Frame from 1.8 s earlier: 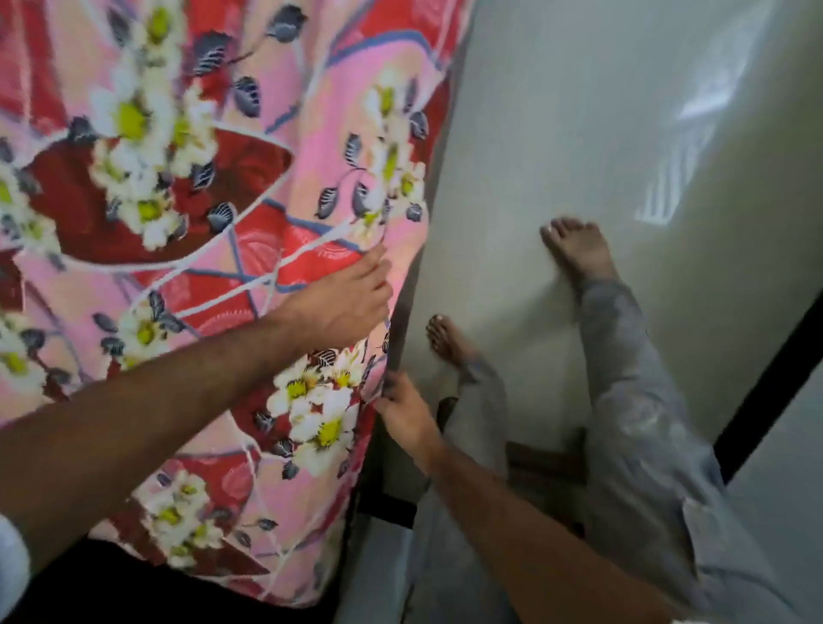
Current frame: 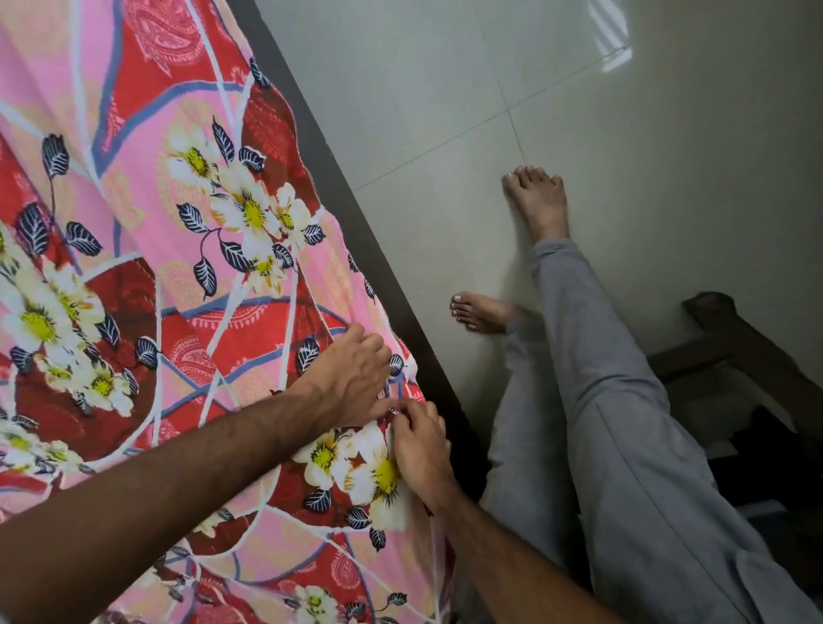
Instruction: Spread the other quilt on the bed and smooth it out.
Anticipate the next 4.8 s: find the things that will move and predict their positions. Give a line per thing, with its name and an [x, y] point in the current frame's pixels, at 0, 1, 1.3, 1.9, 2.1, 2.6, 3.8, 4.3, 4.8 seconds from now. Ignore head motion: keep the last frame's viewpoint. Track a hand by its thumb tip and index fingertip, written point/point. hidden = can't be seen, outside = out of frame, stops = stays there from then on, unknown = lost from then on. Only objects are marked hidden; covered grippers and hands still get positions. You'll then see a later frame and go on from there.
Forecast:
pink and red floral quilt: hidden [76, 234] outside outside outside outside outside outside outside

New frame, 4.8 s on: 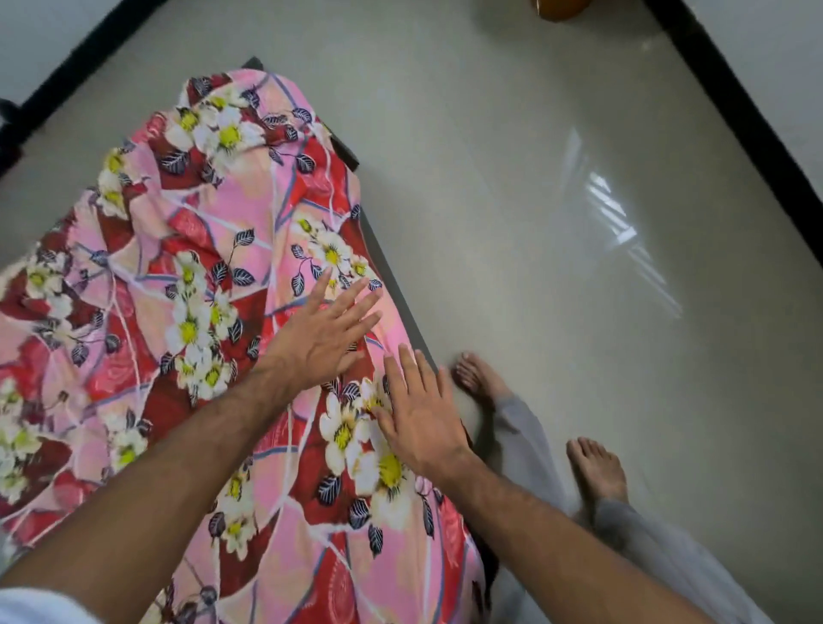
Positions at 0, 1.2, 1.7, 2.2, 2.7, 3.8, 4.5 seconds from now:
pink and red floral quilt: [206, 354] [243, 235] [245, 238] [199, 196] [193, 179] [39, 253] [67, 308]
left hand: [368, 352]/[384, 305] [362, 302]/[356, 284] [365, 285]/[346, 281] [316, 181]/[306, 182] [239, 96]/[247, 83] [103, 193]/[84, 228] [92, 205]/[96, 243]
right hand: [376, 401]/[393, 355] [365, 307]/[370, 320] unknown

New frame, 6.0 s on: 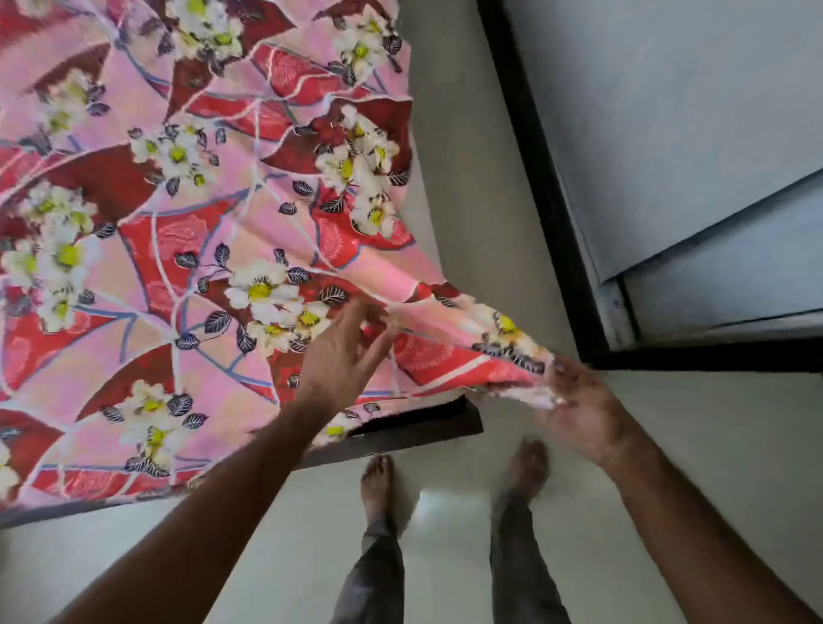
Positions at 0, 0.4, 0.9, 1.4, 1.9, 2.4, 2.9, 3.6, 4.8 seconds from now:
pink and red floral quilt: [206, 238] [247, 186] [190, 183] [255, 210] [268, 220] [294, 221] [297, 233] [228, 117] outside
left hand: [392, 326]/[383, 321] [426, 289]/[417, 276] [400, 287]/[400, 272] [481, 262]/[492, 233] [400, 346]/[392, 329] [429, 333]/[413, 292] [439, 344]/[429, 291] [391, 248]/[347, 167] outside
right hand: [536, 373]/[530, 371] [489, 371]/[467, 351] [362, 196]/[340, 224] [484, 159]/[485, 161] [445, 309]/[449, 334] [512, 324]/[504, 339] [548, 358]/[549, 364] [426, 94]/[427, 95] outside

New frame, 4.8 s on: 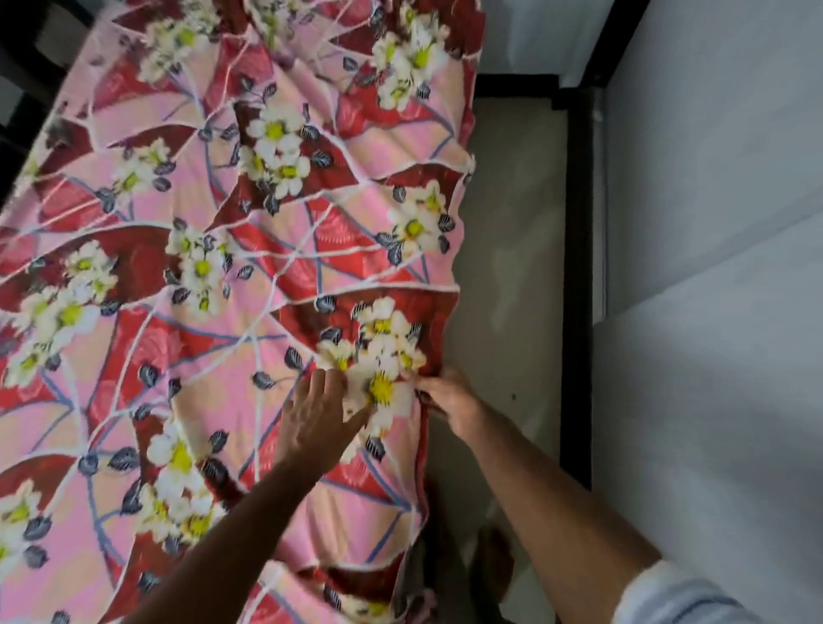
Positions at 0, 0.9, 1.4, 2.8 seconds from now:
pink and red floral quilt: [238, 302] [303, 96] [312, 28] outside
left hand: [372, 413]/[342, 391] [405, 139]/[392, 118] [424, 28]/[411, 27] outside
right hand: [398, 376]/[404, 374] [448, 80]/[454, 75] [485, 2]/[489, 12] outside

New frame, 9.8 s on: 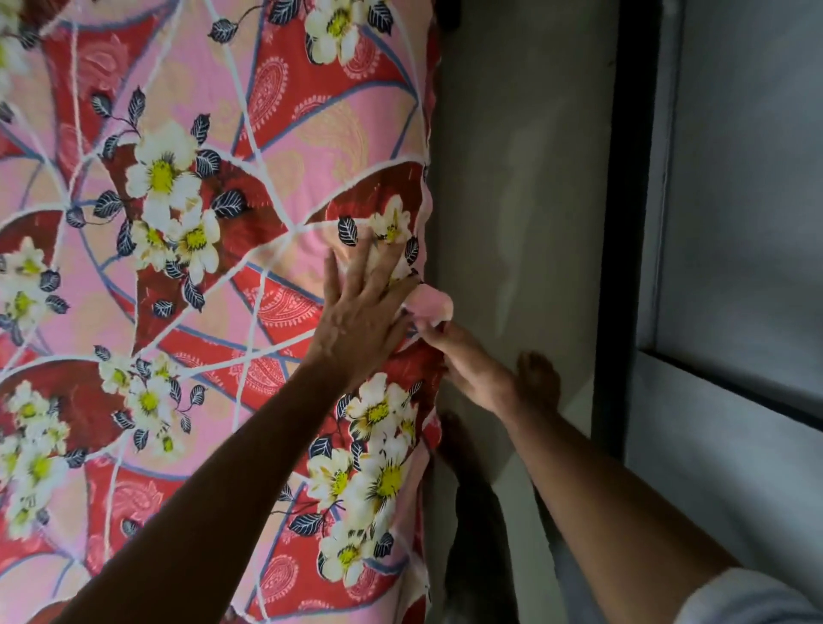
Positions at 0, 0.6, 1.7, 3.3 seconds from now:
pink and red floral quilt: [212, 302] [181, 272] [239, 215] [279, 229]
left hand: [411, 310]/[412, 271] [403, 270]/[386, 211] [412, 239]/[423, 211] [418, 333]/[412, 306]
right hand: [418, 320]/[407, 323] [404, 199]/[400, 210] [445, 248]/[430, 269] unknown

